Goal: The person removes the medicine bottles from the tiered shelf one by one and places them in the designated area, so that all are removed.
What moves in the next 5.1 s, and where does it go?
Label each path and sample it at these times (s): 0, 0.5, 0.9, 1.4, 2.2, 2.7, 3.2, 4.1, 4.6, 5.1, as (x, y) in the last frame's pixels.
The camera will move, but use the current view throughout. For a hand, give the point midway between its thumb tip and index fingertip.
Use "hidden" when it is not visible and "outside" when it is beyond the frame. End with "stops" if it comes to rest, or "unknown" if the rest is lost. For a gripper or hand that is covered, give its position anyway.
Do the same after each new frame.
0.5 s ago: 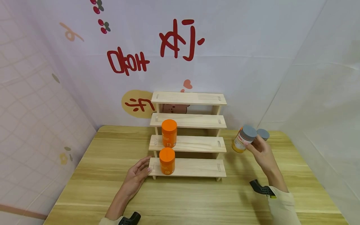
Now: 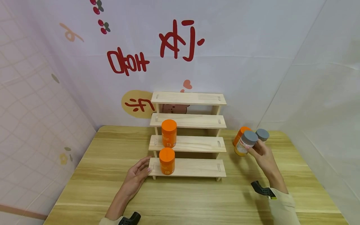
gray-capped bottle with white and yellow label: (245, 143) (247, 147) (246, 149) stops
right hand: (249, 141) (250, 145) (249, 147) (250, 147) (254, 144) (254, 140) (250, 139) (232, 141) (218, 140) (206, 138)

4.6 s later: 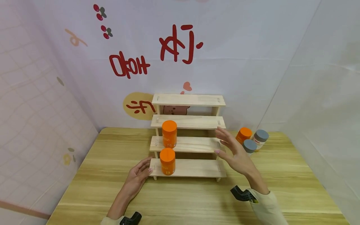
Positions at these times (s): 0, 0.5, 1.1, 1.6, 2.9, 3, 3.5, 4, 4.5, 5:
orange medicine bottle: (169, 134) (169, 134) (169, 134) (169, 134) (169, 134) (169, 134) (169, 134) (173, 135) (179, 135) (190, 135)
right hand: (217, 140) (205, 138) (193, 136) (186, 134) (166, 133) (166, 133) (166, 133) (168, 133) (175, 134) (186, 135)

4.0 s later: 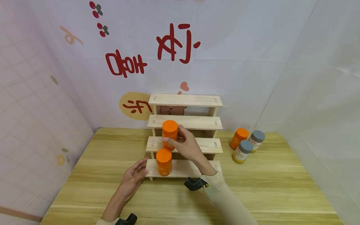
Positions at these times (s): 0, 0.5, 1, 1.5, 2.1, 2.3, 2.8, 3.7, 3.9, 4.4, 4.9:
orange medicine bottle: (170, 135) (176, 135) (187, 136) (199, 135) (209, 136) (215, 136) (229, 137) (252, 138) (256, 138) (266, 141) (268, 145)
right hand: (165, 133) (172, 134) (183, 135) (196, 135) (208, 135) (213, 135) (229, 135) (254, 134) (258, 135) (269, 139) (271, 144)

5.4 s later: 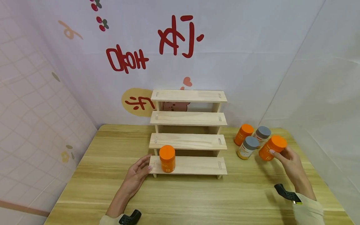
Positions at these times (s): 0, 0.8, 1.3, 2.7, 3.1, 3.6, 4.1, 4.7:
right hand: (274, 148) (270, 151) (276, 145) (255, 141) (237, 145) (218, 151) (201, 155) (178, 159)

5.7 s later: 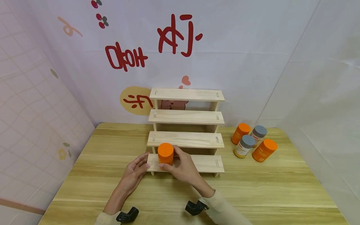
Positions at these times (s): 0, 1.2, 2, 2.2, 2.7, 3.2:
orange medicine bottle: (165, 156) (187, 153) (223, 147) (233, 146) (247, 150) (252, 158)
right hand: (161, 158) (184, 154) (222, 147) (232, 147) (247, 150) (251, 158)

